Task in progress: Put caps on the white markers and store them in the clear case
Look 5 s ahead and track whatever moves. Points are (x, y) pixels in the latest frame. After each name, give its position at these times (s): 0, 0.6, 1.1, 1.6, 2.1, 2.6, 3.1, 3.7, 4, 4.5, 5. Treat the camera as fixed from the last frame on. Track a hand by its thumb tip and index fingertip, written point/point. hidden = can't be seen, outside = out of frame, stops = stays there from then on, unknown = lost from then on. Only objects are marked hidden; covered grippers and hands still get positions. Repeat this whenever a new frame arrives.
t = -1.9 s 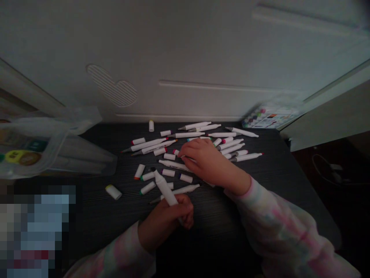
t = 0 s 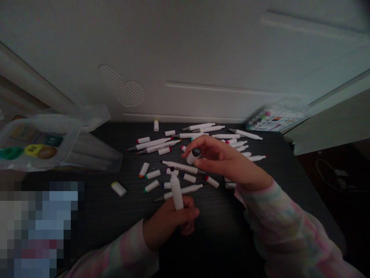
white marker body: (177, 195) (184, 201) (183, 203) (187, 217) (195, 215) (197, 217) stops
white marker cap with black end: (194, 155) (193, 161) (187, 178) (198, 198) (214, 195) (214, 205) hidden hidden hidden hidden hidden
left hand: (200, 209)/(189, 219) (207, 218)/(190, 224) (206, 217)/(189, 224) (205, 221)/(191, 230) (210, 223)/(196, 230) (210, 224)/(202, 231) (209, 225)/(205, 230) (209, 226)/(207, 227) stops
right hand: (195, 164)/(189, 154) (197, 171)/(189, 148) (193, 185)/(180, 169) (204, 211)/(198, 198) (203, 169)/(192, 180) (186, 190)/(184, 198) (185, 199)/(188, 205) (187, 205)/(197, 213) stops

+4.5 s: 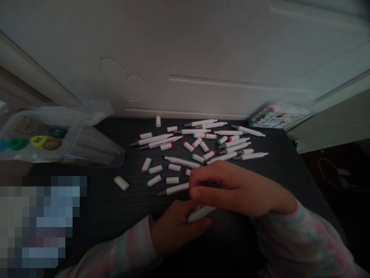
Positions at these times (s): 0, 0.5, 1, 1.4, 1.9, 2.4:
white marker body: (198, 214) (198, 213) (198, 213) (198, 214) (198, 213) (206, 205)
left hand: (210, 221)/(208, 222) (211, 219)/(209, 221) (210, 219)/(211, 218) (210, 220)/(212, 218) (210, 220)/(213, 216) (207, 213)/(205, 215)
right hand: (191, 199)/(200, 206) (192, 199)/(201, 206) (192, 195)/(200, 203) (190, 197)/(200, 203) (192, 196)/(201, 203) (199, 187)/(208, 195)

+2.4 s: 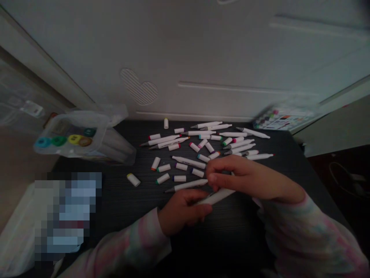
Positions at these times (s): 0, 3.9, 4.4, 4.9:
white marker body: (213, 199) (210, 202) (208, 200) (209, 192)
white marker cap with black end: (228, 192) (184, 200) (189, 198) (192, 187)
right hand: (207, 181)/(214, 190) (216, 207)/(213, 203) (218, 204)/(213, 201) (216, 194)/(210, 191)

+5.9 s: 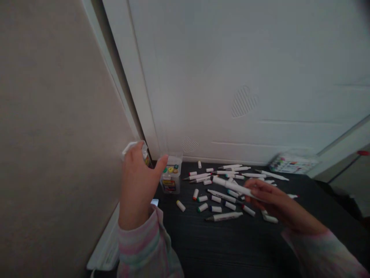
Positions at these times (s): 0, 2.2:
white marker body: (247, 192) (231, 178)
white marker cap with black end: (231, 185) (242, 164)
clear plastic case holding markers: (171, 175) (235, 210)
left hand: (164, 155)/(143, 141) (241, 211)/(227, 151)
right hand: (249, 191)/(244, 191) (235, 174)/(234, 160)

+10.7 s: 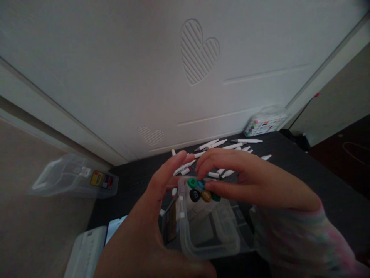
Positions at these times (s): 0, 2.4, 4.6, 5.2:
white marker cap with black end: (195, 195) hidden (108, 173) (105, 176)
clear plastic case holding markers: (207, 219) hidden (124, 172) (118, 174)
right hand: (208, 190)/(199, 185) (209, 168)/(200, 159) (206, 171)/(195, 161) (211, 159)/(202, 153)

